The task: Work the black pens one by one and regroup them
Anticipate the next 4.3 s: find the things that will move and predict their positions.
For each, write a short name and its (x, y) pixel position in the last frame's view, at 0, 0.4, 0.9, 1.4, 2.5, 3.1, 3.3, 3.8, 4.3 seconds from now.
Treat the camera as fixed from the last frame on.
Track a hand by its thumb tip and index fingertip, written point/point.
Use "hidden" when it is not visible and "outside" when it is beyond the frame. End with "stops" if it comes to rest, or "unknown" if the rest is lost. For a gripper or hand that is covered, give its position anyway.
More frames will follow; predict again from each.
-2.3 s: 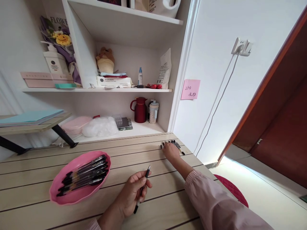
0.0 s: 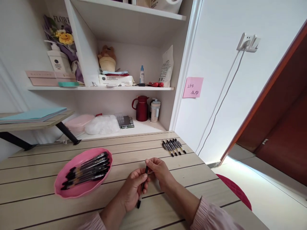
left hand: (149, 175)/(148, 173) (149, 175)/(149, 177) (147, 173)/(147, 176) (148, 174)/(147, 176) (149, 172)/(148, 175) (150, 174)/(152, 173) (151, 176)/(153, 175) (150, 175)/(154, 177) (150, 175)/(152, 175)
right hand: (147, 160)/(149, 166) (148, 161)/(149, 169) (148, 161)/(148, 168) (147, 161)/(148, 168) (147, 160)/(146, 167) (171, 158)/(169, 160) (172, 161)/(169, 163) (171, 152)/(169, 151) (171, 151)/(170, 150)

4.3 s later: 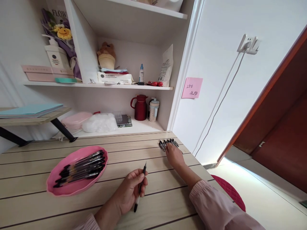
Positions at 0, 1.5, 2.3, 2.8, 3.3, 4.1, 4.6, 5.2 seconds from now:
black gel pen: (140, 188) (161, 148) stops
black gel pen: hidden hidden hidden hidden hidden (161, 182) (161, 192) (162, 193)
clear and black pen cap: hidden hidden hidden hidden hidden (169, 161) (193, 152) (193, 156)
left hand: (145, 175)/(146, 175) (139, 168)/(141, 164) (127, 164)/(127, 159) unknown
right hand: (168, 151)/(166, 150) (165, 155)/(165, 153) (155, 178)/(155, 180) (151, 191)/(150, 195) (151, 189)/(151, 195) (168, 159)/(166, 162) (191, 158)/(189, 155) (194, 159)/(192, 158)

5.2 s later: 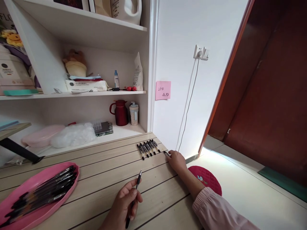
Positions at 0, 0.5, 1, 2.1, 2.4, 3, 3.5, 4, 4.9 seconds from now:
black gel pen: (134, 198) (134, 199) (134, 200) (148, 198) (148, 196) (146, 199) stops
left hand: (138, 189)/(140, 181) (138, 190)/(140, 181) (139, 191)/(141, 182) (152, 181)/(153, 181) (152, 181)/(153, 182) (153, 182)/(152, 184) (151, 183)/(152, 184) stops
right hand: (169, 157)/(168, 156) (169, 157)/(169, 156) (171, 160)/(170, 158) (150, 164)/(149, 172) (151, 165)/(148, 171) (150, 168)/(148, 172) (150, 166)/(148, 171) (166, 161)/(167, 161) (176, 166)/(175, 164)

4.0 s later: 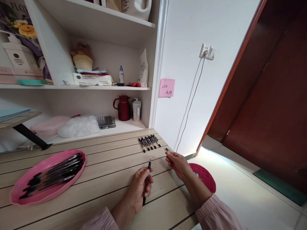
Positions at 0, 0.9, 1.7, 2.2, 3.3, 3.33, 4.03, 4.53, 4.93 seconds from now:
black gel pen: (147, 183) (147, 181) (148, 180) (161, 163) (171, 160) (171, 160) (165, 160) stops
black gel pen: hidden hidden hidden hidden hidden hidden hidden (71, 164) (132, 179)
clear and black pen cap: hidden hidden hidden hidden hidden hidden hidden (82, 149) (135, 159)
left hand: (150, 171)/(153, 171) (152, 172)/(154, 172) (150, 170)/(149, 170) (147, 168)/(146, 163) (150, 171)/(152, 168) (150, 171)/(152, 169) unknown
right hand: (166, 153)/(167, 154) (175, 159)/(174, 157) (173, 159)/(173, 162) (166, 173)/(166, 176) (174, 165)/(176, 165) (174, 166)/(176, 166) (163, 189)/(164, 195) (156, 184)/(159, 193) (132, 162)/(136, 167)

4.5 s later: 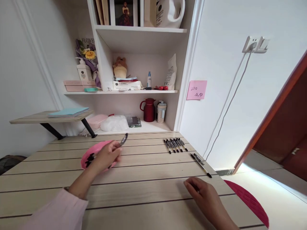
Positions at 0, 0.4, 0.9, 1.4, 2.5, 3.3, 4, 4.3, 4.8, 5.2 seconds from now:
black gel pen: (118, 148) (162, 171) (162, 170) (165, 175) (166, 177) (166, 182) stops
clear and black pen cap: (124, 139) (166, 155) (168, 153) (171, 156) (169, 158) (190, 156) (193, 161) (195, 161) stops
left hand: (123, 151)/(121, 153) (168, 167)/(163, 170) (167, 164)/(166, 168) (170, 168)/(171, 172) (169, 169)/(171, 170) (170, 172)/(173, 173) (170, 171)/(174, 173) (170, 172)/(174, 173) (172, 172)/(174, 175) (173, 171)/(174, 177)
right hand: (186, 182)/(189, 192) (163, 157)/(165, 162) (166, 154)/(165, 160) (170, 155)/(167, 156) (170, 155)/(164, 158) (192, 162)/(191, 164) (195, 166)/(198, 166) (197, 165)/(200, 167) (192, 162)/(194, 168) (172, 160)/(173, 166)

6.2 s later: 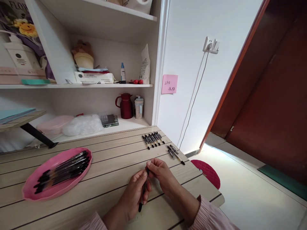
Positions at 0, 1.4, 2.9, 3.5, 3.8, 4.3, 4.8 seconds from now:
black gel pen: (143, 187) (144, 186) (145, 186) (145, 185) (145, 185) (151, 169) (174, 158)
left hand: (148, 170)/(150, 177) (148, 172)/(152, 177) (149, 173)/(153, 177) (149, 172)/(153, 177) (149, 172)/(152, 175) (144, 170)/(143, 165) (146, 171)/(149, 169)
right hand: (148, 162)/(148, 168) (181, 161)/(180, 163) (174, 158)/(178, 159) (186, 158)/(187, 161) (183, 160)/(184, 165) (159, 183)/(157, 186) (179, 165)/(180, 168)

